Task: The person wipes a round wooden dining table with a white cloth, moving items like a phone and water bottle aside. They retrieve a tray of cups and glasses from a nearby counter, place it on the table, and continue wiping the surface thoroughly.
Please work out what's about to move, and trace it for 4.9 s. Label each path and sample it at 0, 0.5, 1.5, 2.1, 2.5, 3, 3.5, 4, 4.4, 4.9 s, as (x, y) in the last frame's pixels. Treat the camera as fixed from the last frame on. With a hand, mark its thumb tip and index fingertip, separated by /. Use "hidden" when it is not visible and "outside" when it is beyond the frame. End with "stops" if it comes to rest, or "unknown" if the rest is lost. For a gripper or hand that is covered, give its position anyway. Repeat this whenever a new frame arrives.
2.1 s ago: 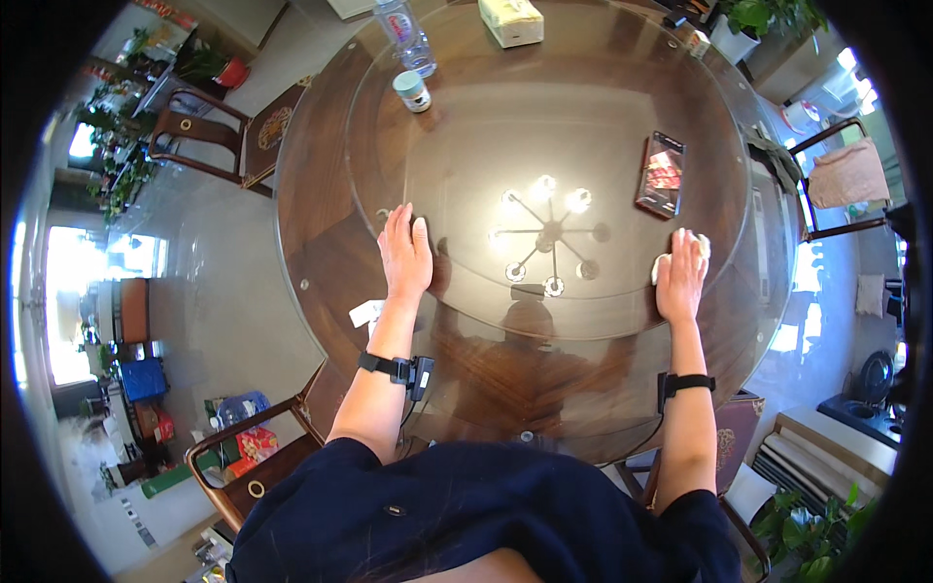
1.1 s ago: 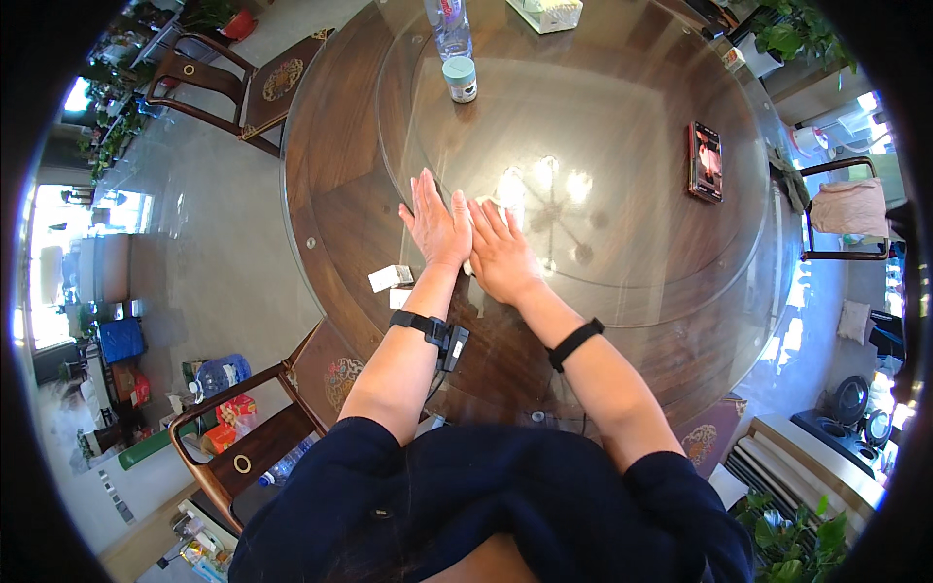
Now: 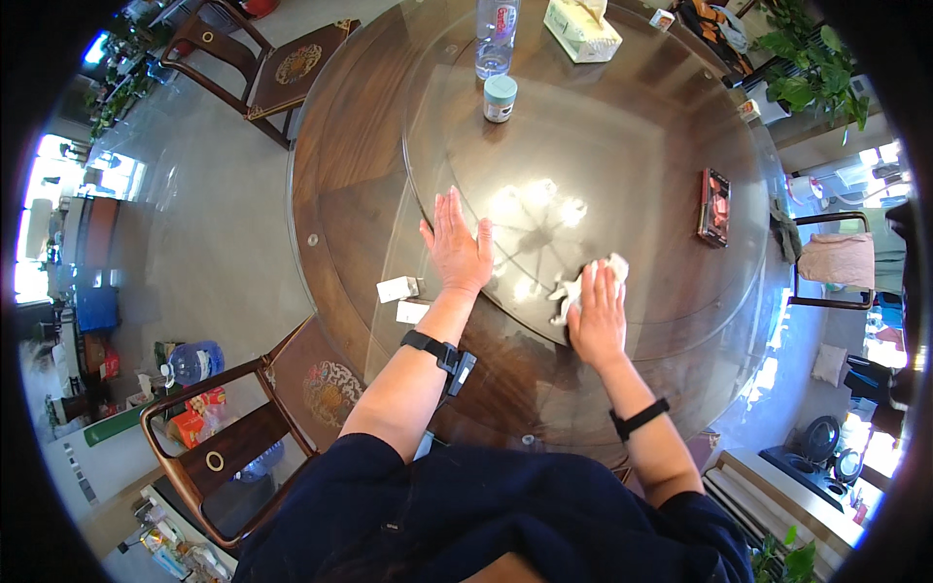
white wiping cloth: (590, 284) (550, 188) (701, 309) (669, 304) (739, 254) (731, 282) (569, 292) (584, 309) (636, 322) (512, 258)
round glass-topped turntable: (590, 168) (590, 168) (590, 168) (590, 168) (590, 168) (594, 187) (597, 178) (585, 193) (585, 193) (600, 183)
left hand: (489, 218)/(449, 190) (481, 210)/(444, 182) (487, 238)/(456, 201) (513, 256)/(486, 217) (509, 259)/(483, 220) (509, 256)/(481, 215) (530, 263)/(499, 228) (453, 275)/(449, 232) (455, 268)/(452, 228) (472, 250)/(465, 210)
right hand: (570, 306)/(590, 265) (515, 204)/(533, 172) (698, 313)/(711, 299) (662, 312)/(677, 289) (744, 255)/(753, 251) (710, 272)/(736, 271) (524, 311)/(548, 279) (543, 316)/(571, 295) (621, 332)/(646, 310) (470, 288)/(472, 250)

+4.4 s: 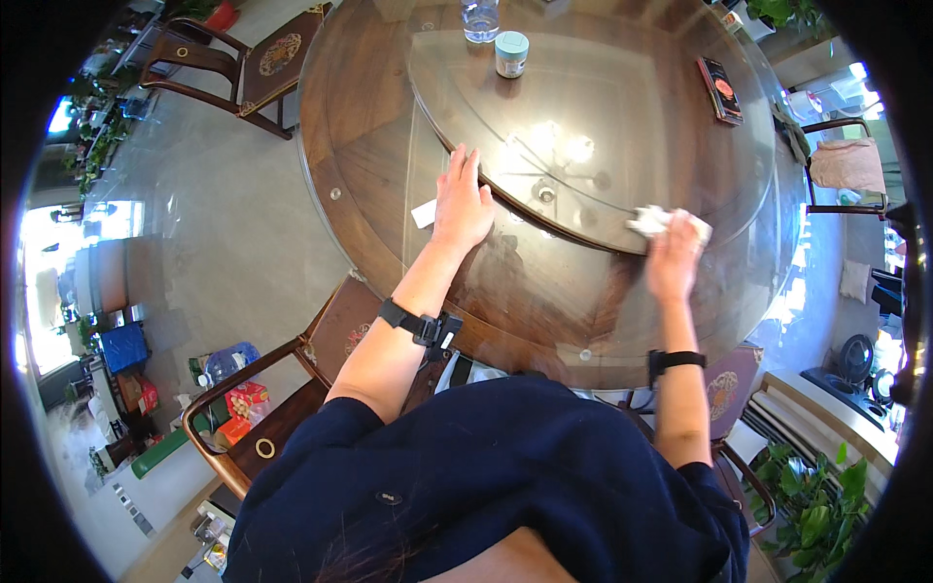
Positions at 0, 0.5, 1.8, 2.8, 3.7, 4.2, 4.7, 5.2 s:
white wiping cloth: (668, 224) (537, 172) (696, 178) (696, 241) (656, 266) (641, 268) (719, 213) (680, 225)
small white carton: (424, 214) (424, 214) (424, 214) (440, 213) (614, 140) (636, 119) (633, 126) (633, 126)
small white carton: (452, 233) (452, 233) (452, 233) (455, 234) (636, 162) (655, 136) stops
round glass-topped turntable: (590, 95) (605, 86) (588, 72) (600, 80) stops
left hand: (483, 189)/(473, 152) (497, 169)/(483, 132) (477, 166)/(457, 135) (470, 258)/(445, 190) (633, 178)/(626, 146) (643, 171)/(629, 102) (505, 229)/(509, 190) (497, 234)/(509, 190)
right hand: (654, 236)/(675, 211) (501, 208)/(496, 171) (683, 195)/(692, 168) (678, 242)/(694, 228) (667, 261)/(665, 251) (652, 262)/(651, 257) (696, 207)/(710, 194) (654, 243)/(663, 219)

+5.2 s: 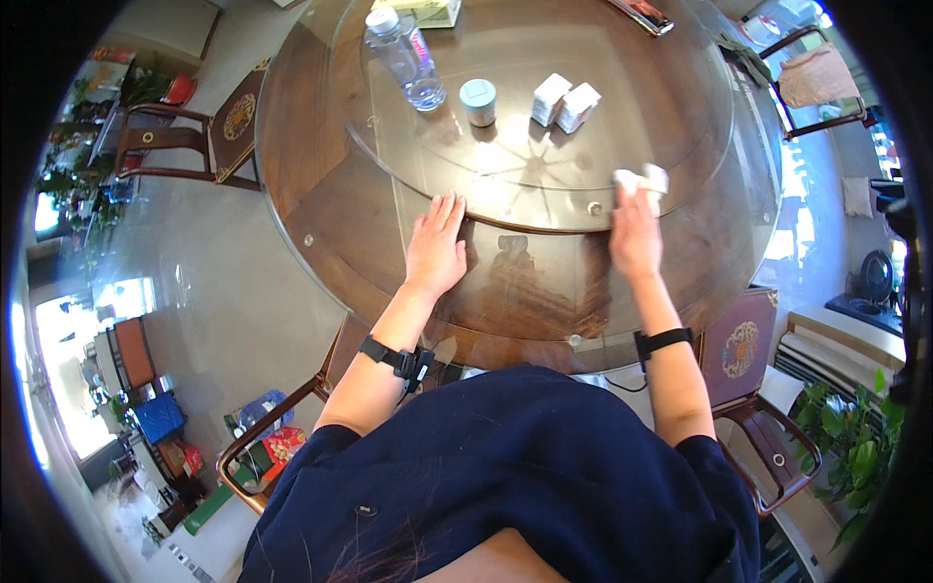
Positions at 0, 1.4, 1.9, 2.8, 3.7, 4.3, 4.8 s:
white wiping cloth: (641, 185) (601, 183) (558, 191) (724, 217) hidden hidden hidden
left hand: (458, 241)/(458, 197) (415, 292)/(406, 263) (456, 284)/(453, 253) (534, 383)/(523, 358) (515, 481)/(491, 483) (563, 533)/(550, 541) (517, 561)/(504, 568)
right hand: (619, 211)/(623, 184) (585, 208)/(590, 175) (564, 234)/(545, 207) (727, 225)/(733, 203) (601, 241)/(594, 220) (508, 469)/(501, 468) (457, 521)/(450, 519)

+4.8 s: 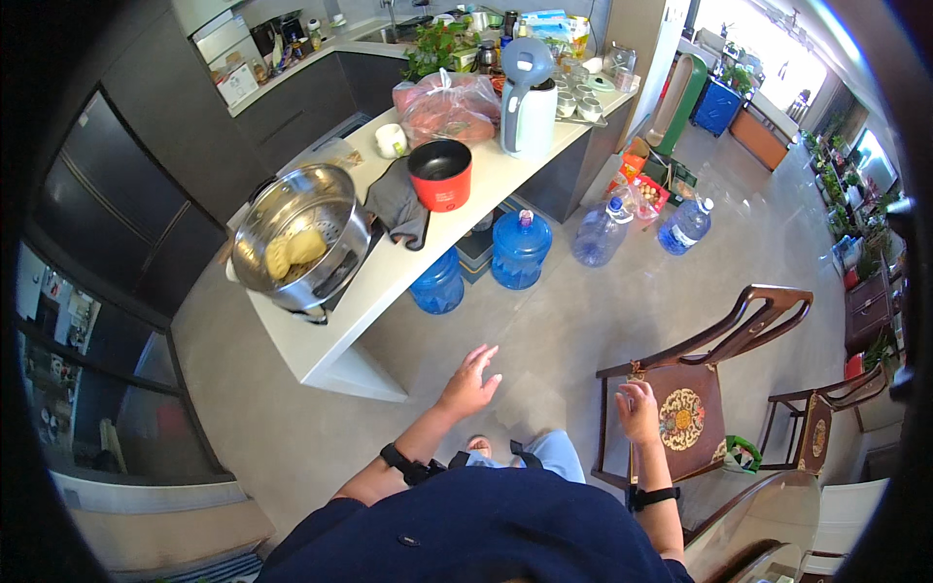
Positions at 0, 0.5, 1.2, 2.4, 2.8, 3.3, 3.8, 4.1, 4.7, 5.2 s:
tray of cups and glasses: (576, 96) (576, 96) (576, 96) (565, 100) (565, 104) (577, 99) (605, 111) (614, 148) (619, 260) (564, 374)
left hand: (498, 378)/(495, 347) (568, 262)/(558, 235) (584, 156)/(570, 157) (563, 144)/(570, 157) (563, 138)/(568, 151) (566, 136)/(573, 149) (575, 157)/(581, 173) (584, 201)/(589, 218) (634, 355)/(636, 361) (618, 453)/(617, 446)
right hand: (619, 396)/(622, 389) (650, 261)/(651, 257) (642, 152)/(640, 153) (555, 85)/(555, 87) (554, 87)/(553, 90) (574, 80)/(570, 83) (614, 92)/(609, 96) (611, 115)/(607, 120) (555, 183)/(547, 187) (456, 288)/(448, 294)

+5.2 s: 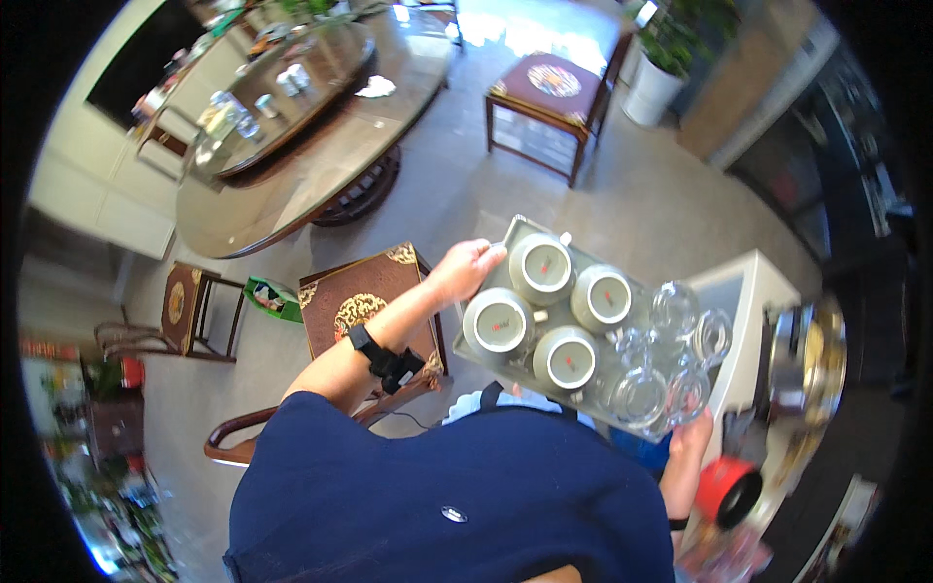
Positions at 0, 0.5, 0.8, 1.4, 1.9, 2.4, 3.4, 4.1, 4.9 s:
tray of cups and glasses: (583, 332) (530, 195) (463, 123) (380, 63) (354, 54) (339, 66) (319, 62) (304, 67) (277, 81)
left hand: (502, 253)/(495, 265) (428, 196)/(430, 216) (374, 149)/(380, 167) (326, 120)/(340, 130) (353, 101)/(366, 101) (375, 89)/(380, 92) (375, 75)/(378, 74) (350, 76)/(351, 76) (312, 83)/(315, 84)
right hand: (687, 394)/(689, 387) (658, 198)/(655, 200) (582, 102)/(581, 107) (434, 26)/(435, 29) (352, 40)/(353, 42) (320, 62)/(323, 63) (296, 61)/(300, 65) (315, 53)/(315, 63) (278, 65)/(280, 77)

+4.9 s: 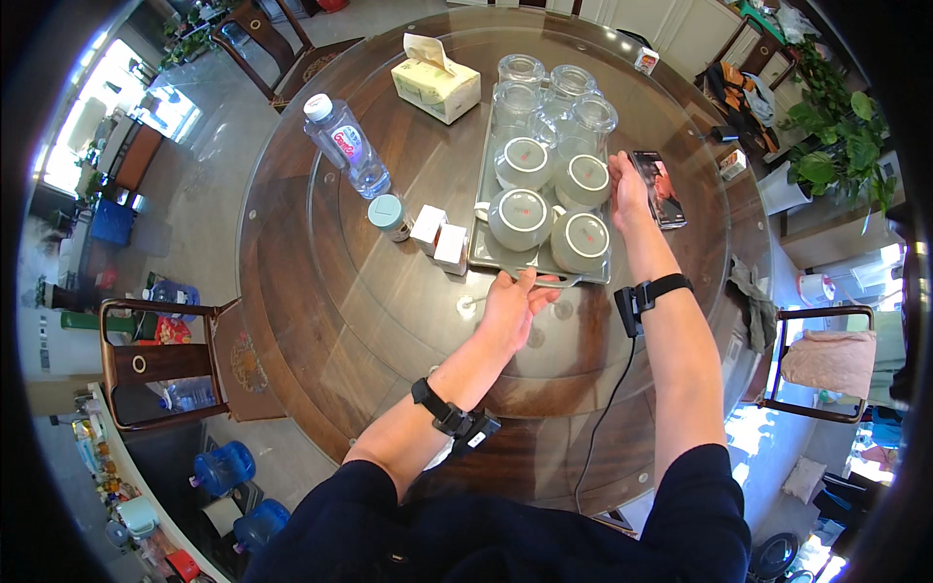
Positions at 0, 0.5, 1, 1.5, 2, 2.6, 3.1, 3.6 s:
white wiping cloth: (439, 456) (439, 456) (439, 456) (439, 456) (439, 456) (439, 456) (405, 463) (409, 528)
smartphone: (659, 189) (659, 189) (654, 181) (653, 209) (631, 314) (559, 342) stops
left hand: (529, 267)/(531, 271) (530, 258)/(531, 261) (539, 258)/(540, 261) (560, 251)/(558, 257) (520, 312)/(524, 312) (408, 429)/(408, 426) (436, 425)/(434, 428) (419, 457)/(437, 449)
right hand: (620, 147)/(603, 153) (611, 152)/(602, 157) (641, 202)/(688, 181) (648, 238)/(686, 217) (652, 348)/(658, 304) (540, 381)/(532, 354) (444, 448)/(450, 444) (480, 480)/(491, 476)

